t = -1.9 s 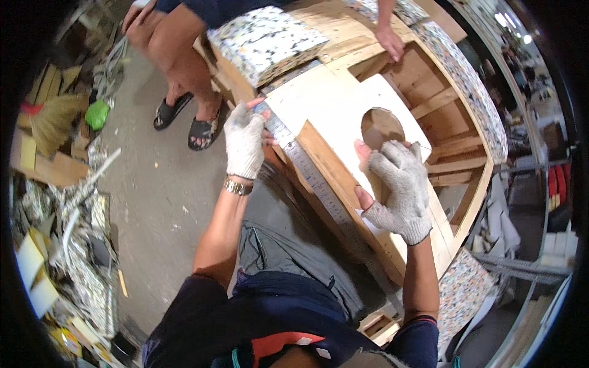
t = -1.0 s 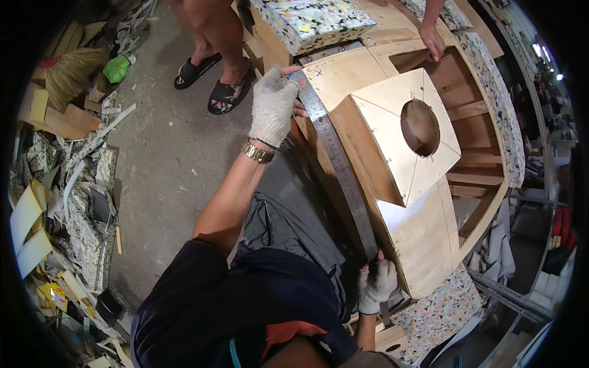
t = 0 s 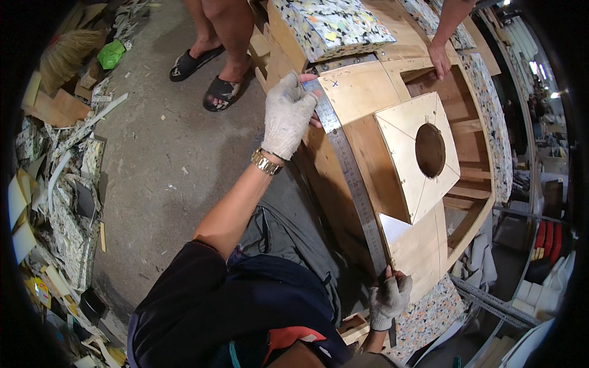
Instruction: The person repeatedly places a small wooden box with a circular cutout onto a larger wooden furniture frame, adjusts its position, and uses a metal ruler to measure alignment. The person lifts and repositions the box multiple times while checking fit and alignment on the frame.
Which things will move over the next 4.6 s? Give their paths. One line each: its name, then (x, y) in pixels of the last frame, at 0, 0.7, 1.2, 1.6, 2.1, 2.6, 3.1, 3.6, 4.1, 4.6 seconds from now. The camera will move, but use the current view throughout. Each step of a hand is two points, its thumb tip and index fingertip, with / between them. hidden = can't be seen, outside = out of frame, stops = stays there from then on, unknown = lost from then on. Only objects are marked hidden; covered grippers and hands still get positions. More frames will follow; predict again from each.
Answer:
long metal ruler: (357, 187) (357, 188) (310, 207) (307, 238) stops
small wooden box with circular cutout: (409, 160) (409, 160) (409, 160) (409, 160) (395, 145) (398, 147) (396, 146) (397, 145) (442, 188) (442, 188)
left hand: (322, 90)/(315, 79) (322, 90)/(316, 80) (279, 114)/(276, 100) (290, 137)/(279, 86) (316, 131)/(326, 103) (326, 127)/(310, 109) (318, 125)/(300, 105) (311, 113)/(307, 100) (429, 115)/(434, 56) (470, 124)/(465, 102)
right hand: (380, 281)/(389, 265) (383, 281)/(390, 266) (338, 295)/(348, 280) (368, 263)/(397, 250) (357, 203)/(393, 190) (358, 202)/(387, 193) (356, 202)/(389, 193) (360, 202)/(384, 192) (350, 206)/(386, 191) (346, 203)/(387, 184)

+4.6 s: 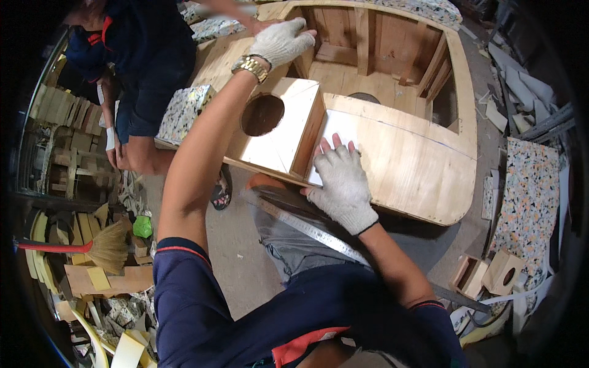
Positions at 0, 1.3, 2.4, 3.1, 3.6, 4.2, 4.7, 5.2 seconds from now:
left hand: (313, 35)/(299, 29) (322, 64)/(318, 56) (328, 68)/(321, 58) (330, 68)/(328, 56) (327, 70)/(319, 58) (326, 69)/(315, 62) (326, 72)/(318, 61) (328, 74)/(321, 66)
right hand: (306, 192)/(320, 149) (355, 91)/(358, 81) (359, 98)/(355, 95) (360, 97)/(360, 100) (354, 98)/(355, 100) (354, 99)/(351, 97) stops

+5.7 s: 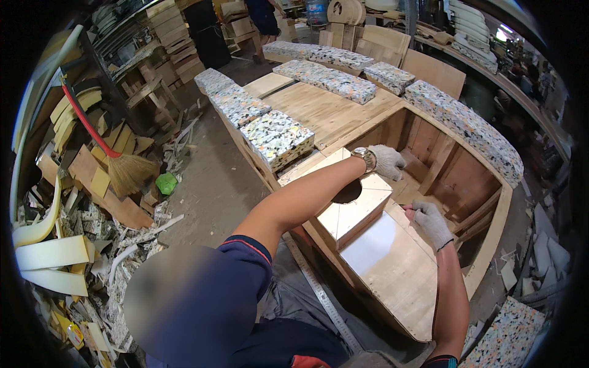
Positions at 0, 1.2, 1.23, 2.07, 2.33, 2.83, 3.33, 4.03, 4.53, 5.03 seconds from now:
long metal ruler: (329, 308) (329, 308) (329, 308) (342, 334) (346, 348) (359, 361) (502, 307) (427, 362) hidden hidden
right hand: (408, 211)/(406, 213) (393, 284)/(400, 283) (371, 316)/(380, 312) (333, 342)/(344, 339) outside/(354, 365) outside (453, 363)/(467, 365) (475, 240)/(494, 226) (405, 206)/(410, 214) (406, 208)/(410, 213)

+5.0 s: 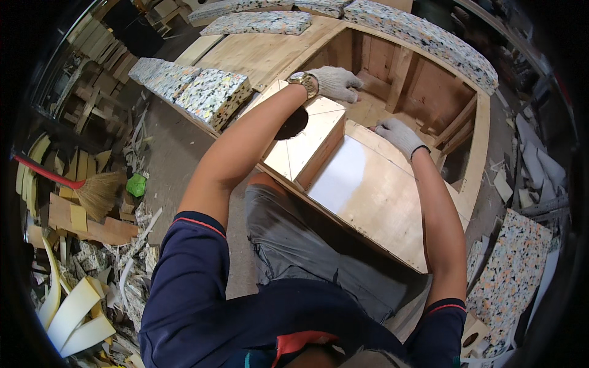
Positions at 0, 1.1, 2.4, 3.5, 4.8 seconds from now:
left hand: (360, 100)/(356, 90) (356, 105)/(348, 91) (355, 100)/(353, 91) (360, 46)/(360, 46) (283, 147)/(284, 142)
right hand: (372, 129)/(378, 134) (365, 131)/(372, 135) (370, 129)/(376, 132) (372, 127)/(376, 130) (319, 140)/(316, 124)

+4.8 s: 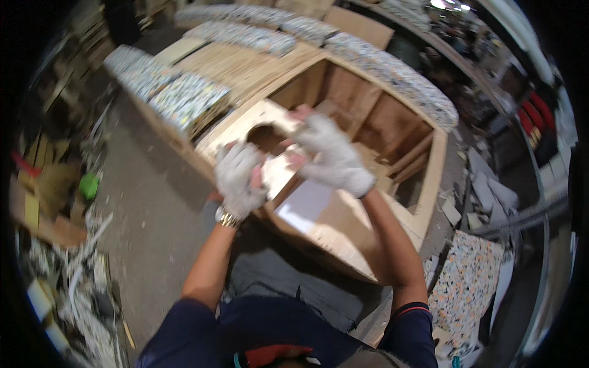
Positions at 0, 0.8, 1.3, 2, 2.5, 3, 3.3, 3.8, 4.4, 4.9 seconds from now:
left hand: (261, 165)/(261, 161) (258, 162)/(256, 139) (266, 162)/(262, 137) (270, 164)/(262, 159) (271, 165)/(265, 158) (272, 165)/(266, 157) (273, 165)/(267, 157) (269, 166)/(261, 156) (273, 166)/(266, 160) (268, 166)/(264, 158)
right hand: (294, 162)/(291, 147) (267, 161)/(266, 148) (287, 154)/(286, 146) (257, 115)/(264, 111) (262, 124)/(260, 115) (267, 102)/(271, 104) (275, 86)/(278, 88) (174, 229)/(140, 219) (261, 119)/(269, 117) (275, 98)/(282, 98)

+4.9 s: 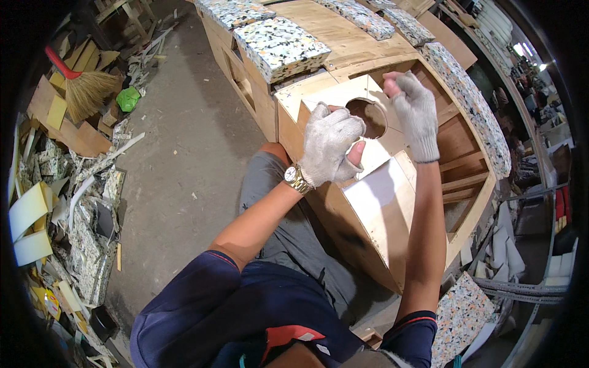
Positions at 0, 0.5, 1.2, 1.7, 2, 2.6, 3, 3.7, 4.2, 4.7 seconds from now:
left hand: (363, 145)/(358, 135) (369, 143)/(360, 139) (367, 147)/(365, 137) (369, 154)/(366, 130) (298, 133)/(280, 109) (301, 145)/(291, 104) (298, 135)/(293, 109) (292, 133)/(290, 119) (284, 126)/(292, 115) (283, 122)/(284, 114)
right hand: (387, 82)/(389, 85) (380, 138)/(386, 132) (431, 126)/(417, 117) (417, 143)/(400, 127) (417, 141)/(406, 128) (410, 138)/(401, 128) (409, 138)/(402, 127) (402, 139)/(391, 141) (402, 137)/(394, 144) (402, 136)/(396, 147)

